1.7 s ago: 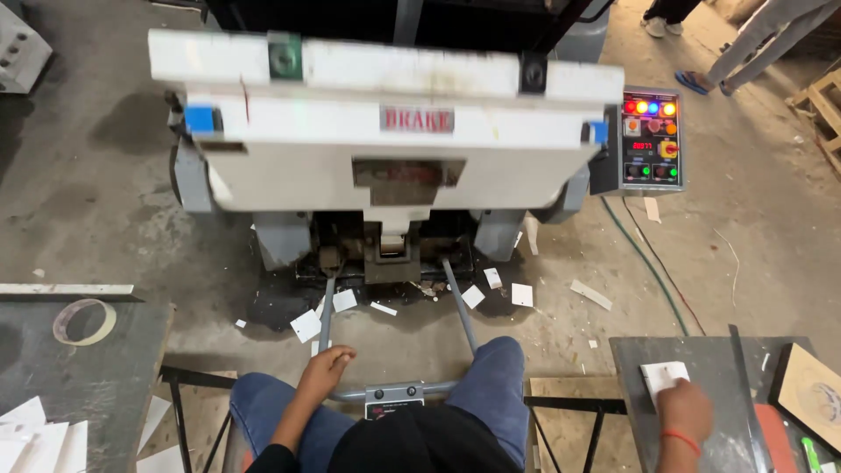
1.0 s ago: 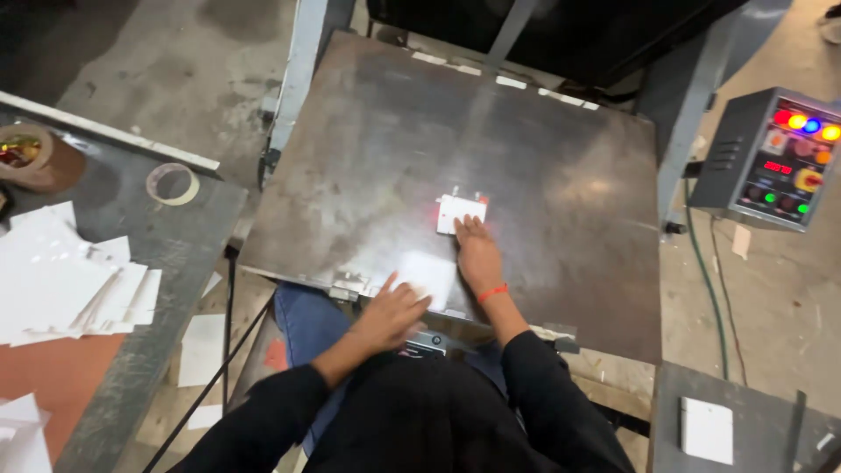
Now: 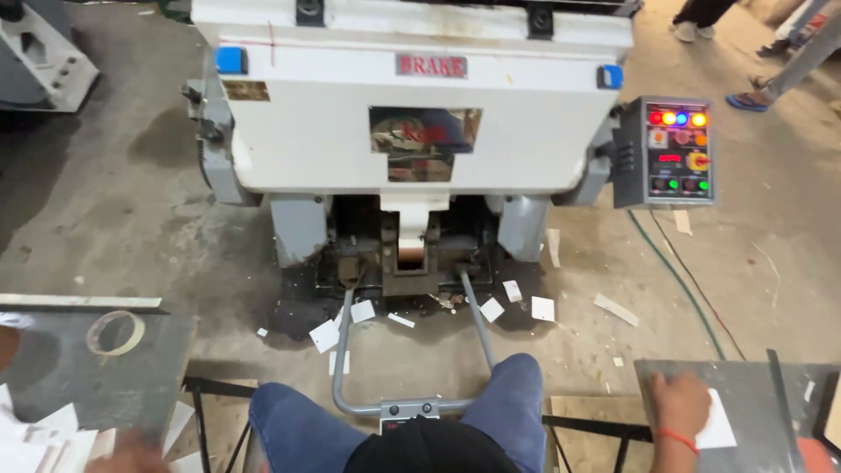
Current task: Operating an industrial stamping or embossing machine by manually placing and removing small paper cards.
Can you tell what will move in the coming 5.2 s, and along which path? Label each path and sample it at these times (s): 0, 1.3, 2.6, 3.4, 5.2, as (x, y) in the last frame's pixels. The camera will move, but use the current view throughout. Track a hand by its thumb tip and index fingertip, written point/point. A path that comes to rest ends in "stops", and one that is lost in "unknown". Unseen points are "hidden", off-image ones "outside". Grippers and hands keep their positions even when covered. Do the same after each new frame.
small white paper card: (703, 415) (468, 248) hidden hidden hidden
small white paper card: hidden hidden (701, 415) (691, 394) hidden
left hand: (239, 413)/(236, 407) (424, 283)/(404, 244) (239, 451)/(243, 439) (367, 370)/(368, 369) unknown
right hand: (646, 369)/(664, 377) (487, 272)/(477, 253) (662, 404)/(680, 418) (707, 401)/(708, 388) (648, 377)/(668, 389)

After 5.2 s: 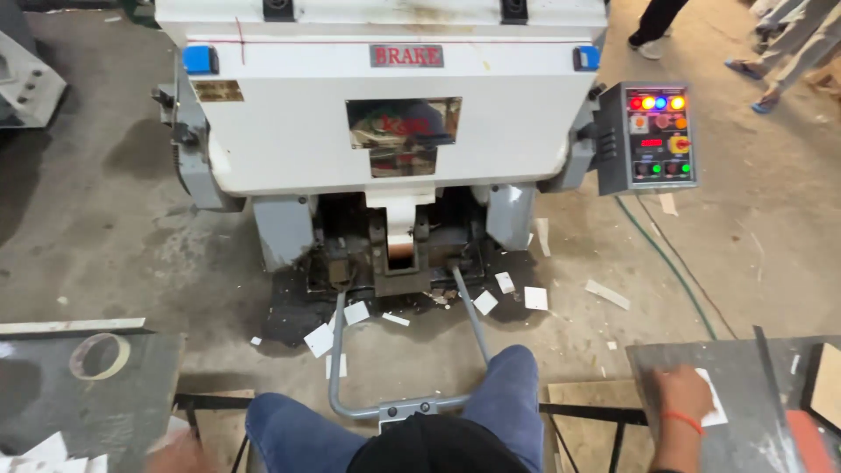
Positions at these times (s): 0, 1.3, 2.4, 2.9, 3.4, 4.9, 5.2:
small white paper card: (703, 392) (437, 249) hidden hidden hidden (417, 267) (363, 334)
small white paper card: hidden hidden (668, 367) (682, 368) (690, 366) (685, 352) (673, 305)
right hand: (649, 361)/(671, 371) (457, 272)/(442, 253) (481, 287)/(482, 280) (663, 369)/(695, 358) (660, 384)/(688, 398) (679, 375)/(686, 367) (669, 311)/(665, 299)

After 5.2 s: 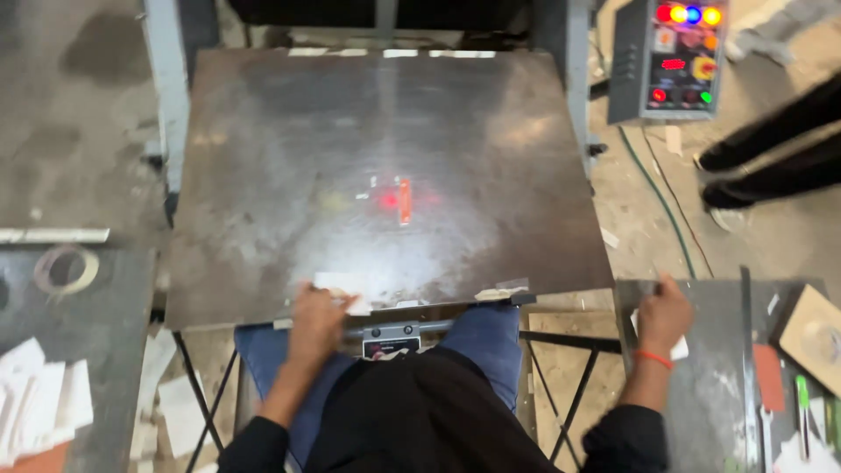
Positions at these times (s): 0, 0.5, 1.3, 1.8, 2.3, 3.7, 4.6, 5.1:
small white paper card: (342, 292) outside hidden hidden hidden hidden hidden hidden
small white paper card: (661, 292) (372, 200) (384, 176) (402, 169) (410, 187) hidden (387, 201) (171, 342)
small white paper card: hidden (661, 326) (661, 326) (661, 326) (661, 326) (672, 352) (526, 209) (397, 181)
left hand: (338, 312)/(355, 294) (13, 424)/outside (439, 326)/(433, 313) (419, 337)/(421, 320) (405, 335)/(403, 317) (393, 351)/(391, 344) (427, 233)/(430, 221) (195, 355)/(187, 341)
right hand: (656, 292)/(654, 280) (389, 221)/(383, 210) (388, 209)/(389, 192) (390, 207)/(395, 186) (373, 210)/(384, 170) (669, 370)/(672, 364) (539, 246)/(535, 220) (400, 203)/(394, 189)

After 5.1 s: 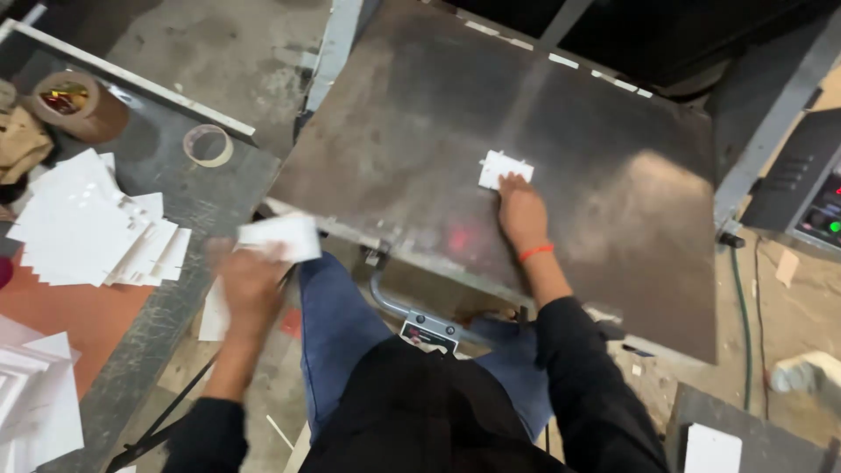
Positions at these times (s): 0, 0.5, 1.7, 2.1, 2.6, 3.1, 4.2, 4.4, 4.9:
small white paper card: (279, 239) (89, 251) hidden hidden hidden hidden hidden hidden hidden
small white paper card: (506, 172) hidden hidden (515, 181) (201, 246) (104, 242) hidden hidden hidden
small white paper card: (712, 449) (712, 449) (727, 440) (604, 240) (500, 158) hidden hidden (512, 204) (512, 204)
small white paper card: hidden hidden hidden outside outside outside (726, 460) (729, 463) (751, 450)
left hand: (282, 261)/(281, 246) (127, 287)/(118, 265) (440, 304)/(446, 296) (523, 235)/(525, 206) (214, 267)/(208, 257) (138, 277)/(129, 260) (424, 308)/(423, 303) (435, 314)/(426, 304) (431, 325)/(422, 314)
right hand: (505, 193)/(503, 178) (595, 233)/(596, 225) (731, 457)/(733, 445) (608, 279)/(615, 251) (496, 174)/(498, 162) (594, 263)/(595, 256) (712, 458)/(720, 459) (713, 461)/(719, 468) (696, 417)/(752, 430)

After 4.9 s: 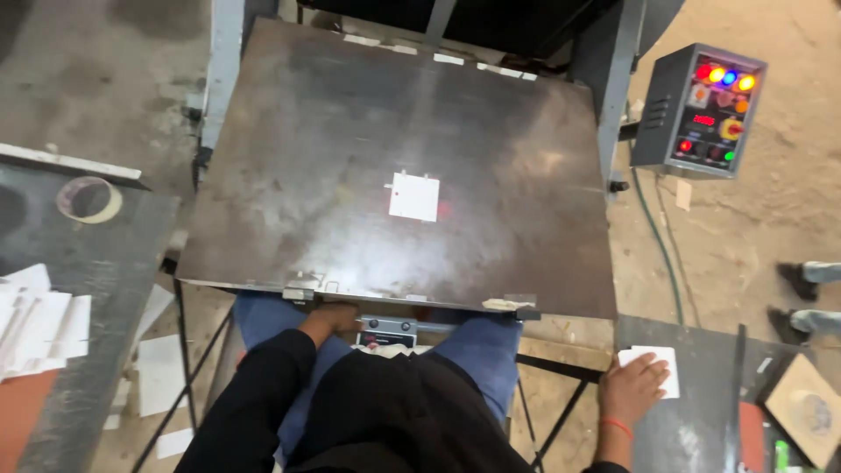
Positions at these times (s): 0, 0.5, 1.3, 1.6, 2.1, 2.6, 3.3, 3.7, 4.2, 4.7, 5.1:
small white paper card: (414, 197) (414, 197) (45, 264) outside hidden hidden hidden hidden hidden hidden hidden
small white paper card: (652, 369) (635, 361) (424, 205) (391, 182) (402, 166) (416, 158) (384, 170) hidden hidden hidden (409, 79)
small white paper card: hidden hidden (643, 372) (643, 372) (643, 372) (643, 372) (643, 372) (643, 372) (637, 378) (629, 373) (677, 336)
left hand: (365, 326)/(357, 318) (451, 284)/(462, 282) (60, 297)/(49, 277) (27, 342)/outside (408, 327)/(410, 319) (402, 334)/(404, 313) (370, 319)/(367, 312) (363, 332)/(358, 334) (373, 332)/(373, 328) (370, 334)/(369, 326) (400, 283)/(410, 277)
right hand: (613, 353)/(657, 352) (639, 364)/(647, 361) (439, 229)/(434, 208) (406, 208)/(398, 185) (403, 201)/(404, 177) (405, 198)/(407, 173) (378, 173)/(396, 156) (417, 300)/(418, 287) (607, 386)/(632, 388) (623, 386)/(631, 380) (667, 364)/(664, 344)

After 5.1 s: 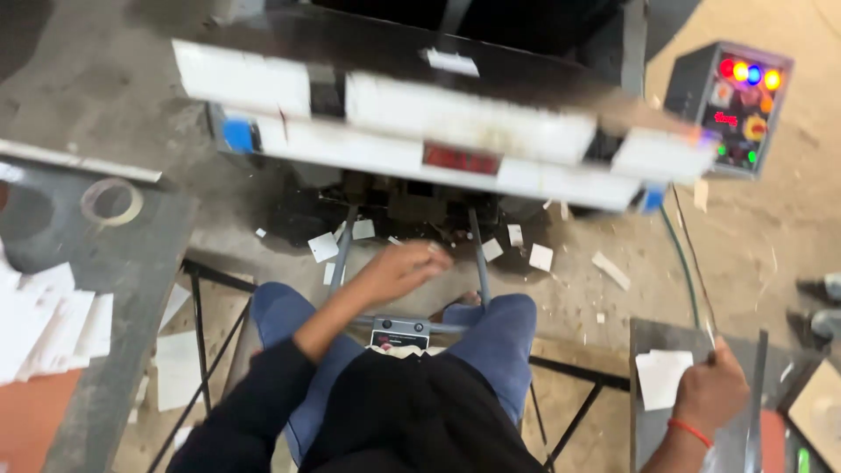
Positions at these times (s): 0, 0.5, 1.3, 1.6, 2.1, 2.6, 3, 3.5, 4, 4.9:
small white paper card: (452, 62) (397, 248) (14, 310) hidden hidden hidden hidden hidden hidden hidden
small white paper card: (711, 328) (426, 192) hidden hidden hidden (445, 96) (408, 247) outside hidden hidden
small white paper card: (664, 377) (664, 377) (664, 377) (672, 373) (659, 378) (680, 253) (417, 193) (430, 87) hidden hidden
small white paper card: hidden hidden hidden hidden hidden (666, 384) (666, 384) (666, 384) (699, 400) (670, 375)
left hand: (439, 269)/(447, 264) (405, 307)/(408, 266) (68, 340)/(50, 323) (345, 322)/(344, 310) (375, 306)/(375, 300) (440, 197)/(445, 193) (414, 310)/(415, 263) (20, 349)/(17, 336) unknown
right hand: (707, 355)/(703, 335) (431, 214)/(421, 194) (523, 240)/(525, 226) (637, 383)/(663, 393) (651, 382)/(655, 393) (680, 298)/(678, 273) (434, 215)/(425, 197) (414, 116)/(429, 93) (628, 358)/(668, 357) (679, 395)/(679, 385)

